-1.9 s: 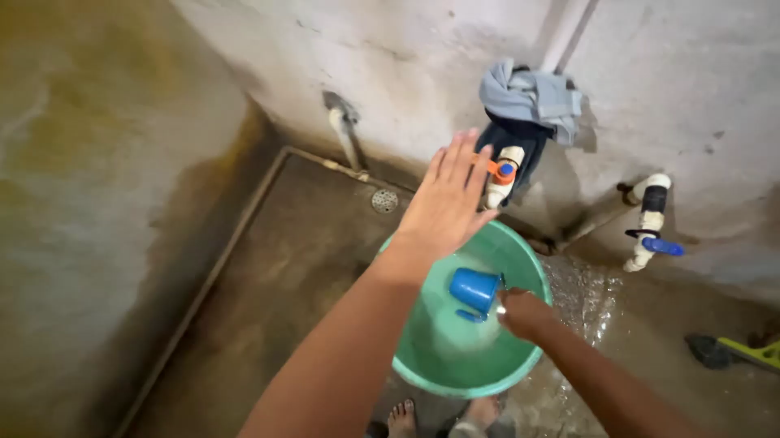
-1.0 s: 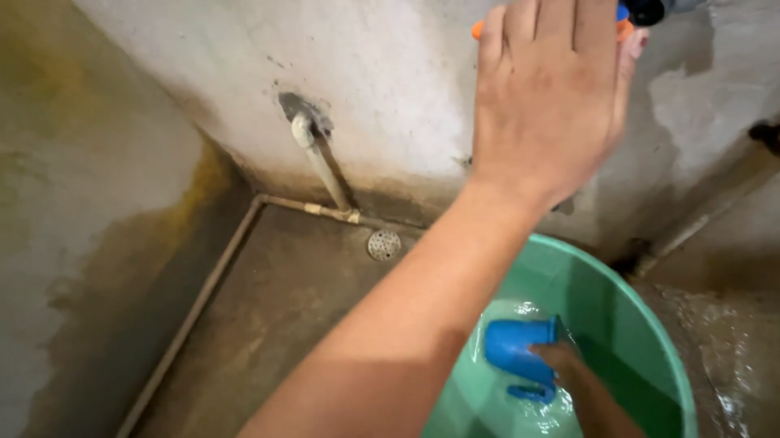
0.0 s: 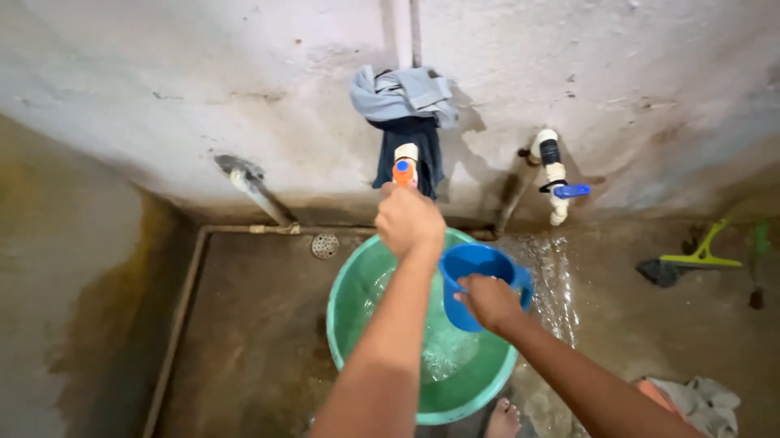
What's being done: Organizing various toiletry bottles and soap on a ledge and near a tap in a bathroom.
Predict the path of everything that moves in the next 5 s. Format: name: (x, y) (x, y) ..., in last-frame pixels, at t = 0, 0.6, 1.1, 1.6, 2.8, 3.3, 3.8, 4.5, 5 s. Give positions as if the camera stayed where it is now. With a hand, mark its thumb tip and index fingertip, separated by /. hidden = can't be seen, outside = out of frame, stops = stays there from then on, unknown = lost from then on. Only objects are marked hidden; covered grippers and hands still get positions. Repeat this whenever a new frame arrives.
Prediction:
blue plastic mug: (478, 280) (482, 287) (396, 309) (396, 309) (396, 309) (396, 309) hidden hidden hidden
left hand: (412, 182)/(400, 196) (423, 258)/(396, 250) (411, 307)/(394, 289) (237, 352)/(213, 300) outside unknown
right hand: (457, 298)/(462, 289) (511, 312)/(510, 312) (489, 296)/(473, 279) (356, 289)/(344, 249) outside unknown

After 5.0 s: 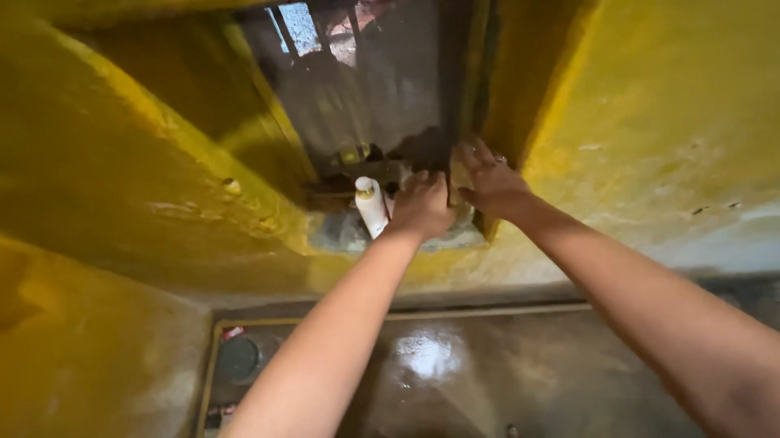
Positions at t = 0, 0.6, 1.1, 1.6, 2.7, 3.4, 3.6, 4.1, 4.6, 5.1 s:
clear bottle of yellow liquid: (461, 183) (474, 197) (496, 252) (485, 296) (472, 349) (477, 360) stops
white bottle with gold collar: (370, 207) (370, 207) (370, 207) (370, 207) (370, 207) (370, 207) (370, 207) (370, 207) (323, 190) (419, 261)
pink bottle with black cap: (391, 197) (391, 197) (391, 197) (391, 197) (391, 197) (391, 197) (391, 197) (391, 197) (346, 202) (437, 278)
left hand: (456, 209)/(440, 177) (448, 215)/(433, 176) (458, 244)/(444, 206) (470, 285)/(463, 244) (448, 321)/(458, 308) (441, 316)/(450, 294) (428, 280)/(437, 253) (332, 187)/(321, 157) (326, 180)/(313, 165) (426, 252)/(418, 224)
right hand: (459, 195)/(461, 143) (488, 194)/(488, 190) (508, 226)/(505, 215) (495, 284)/(490, 269) (481, 356)/(484, 351) (454, 332)/(464, 315) (436, 292)/(441, 263) (336, 195)/(340, 161) (344, 199)/(339, 186) (443, 267)/(443, 258)

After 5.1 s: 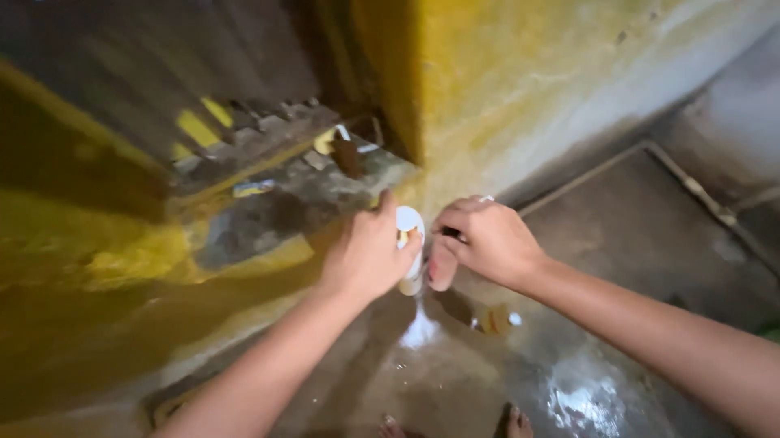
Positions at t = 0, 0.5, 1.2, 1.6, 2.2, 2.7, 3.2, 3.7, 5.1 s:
white bottle with gold collar: (409, 247) (471, 267) (484, 286) (494, 287) (509, 287) stops
pink bottle with black cap: (444, 259) (518, 279) (511, 294) (538, 313) (538, 313) (538, 313) hidden hidden hidden
blue and yellow sachet: (253, 189) (253, 189) (253, 189) (253, 189) (253, 189) (253, 189) (253, 189) (253, 189) (233, 171)
dark brown scrap: (346, 155) (346, 155) (346, 155) (346, 155) (346, 155) (346, 155) (346, 155) (346, 155) (257, 167)
left hand: (417, 232)/(389, 200) (469, 273)/(467, 253) (478, 288)/(482, 278) (485, 277)/(485, 259) (465, 260)/(462, 229) (319, 247)/(280, 192) (123, 347)/(105, 304) (258, 242)/(251, 205) (243, 202)/(237, 182)
right hand: (447, 242)/(441, 230) (523, 279)/(521, 281) (521, 304)/(513, 302) (512, 292)/(506, 279) (488, 256)/(480, 232) (316, 236)/(302, 192) (133, 322)/(121, 285) (304, 190)/(296, 132) (258, 179)/(245, 151)

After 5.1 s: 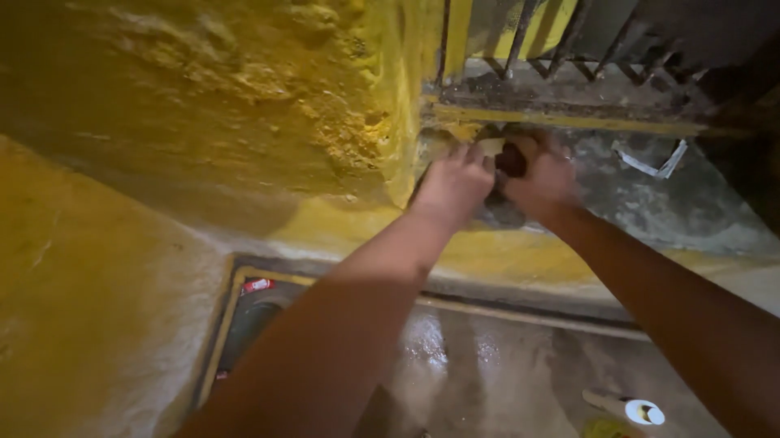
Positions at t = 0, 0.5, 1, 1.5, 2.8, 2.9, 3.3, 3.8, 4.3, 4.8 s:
blue and yellow sachet: (485, 148) (466, 183) (390, 267) (284, 345) outside outside hidden hidden hidden hidden
dark brown scrap: (511, 159) (488, 190) (400, 340) (271, 420) hidden hidden hidden hidden hidden hidden
left hand: (470, 186)/(478, 161) (466, 196)/(446, 187) (386, 280)/(398, 284) (289, 340)/(295, 338) outside outside unknown
right hand: (502, 172)/(507, 132) (478, 209)/(491, 172) (387, 290)/(386, 294) (267, 368)/(277, 373) outside unknown

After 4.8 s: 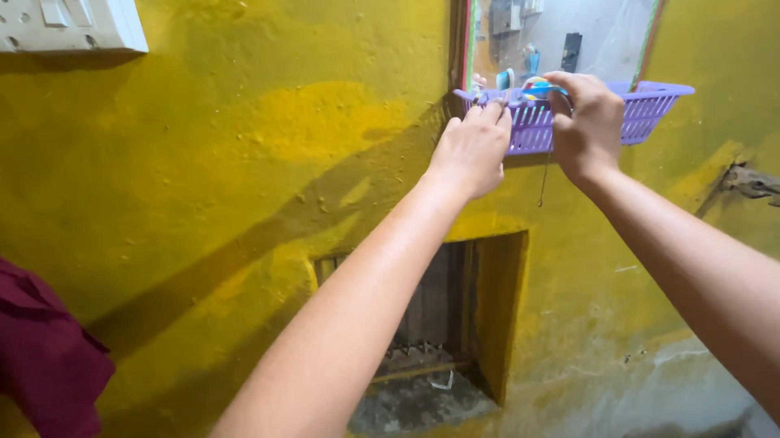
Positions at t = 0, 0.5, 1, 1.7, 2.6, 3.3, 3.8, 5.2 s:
blue and yellow sachet: (541, 89) (535, 104) hidden hidden hidden hidden hidden hidden
left hand: (491, 157)/(502, 115) (482, 192)/(491, 160) (549, 266)/(548, 244) outside unknown
right hand: (555, 95)/(550, 76) (521, 98)/(533, 84) (567, 247)/(566, 216) outside unknown

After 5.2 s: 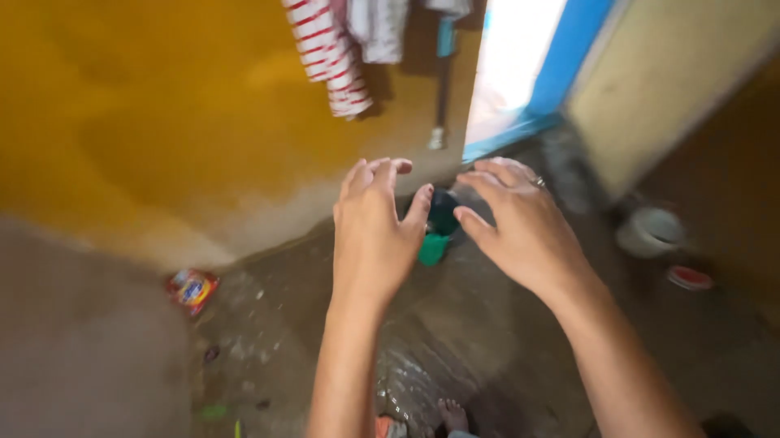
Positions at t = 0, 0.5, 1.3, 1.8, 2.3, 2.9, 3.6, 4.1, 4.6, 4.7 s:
white scrub brush with red bristles: (690, 277) (690, 277) (690, 277) (690, 277) outside outside outside outside outside outside
left hand: (427, 188)/(403, 167) (636, 265)/(627, 236) outside outside outside outside outside outside outside outside
right hand: (461, 213)/(465, 178) (643, 303)/(665, 277) outside outside outside outside outside outside outside outside

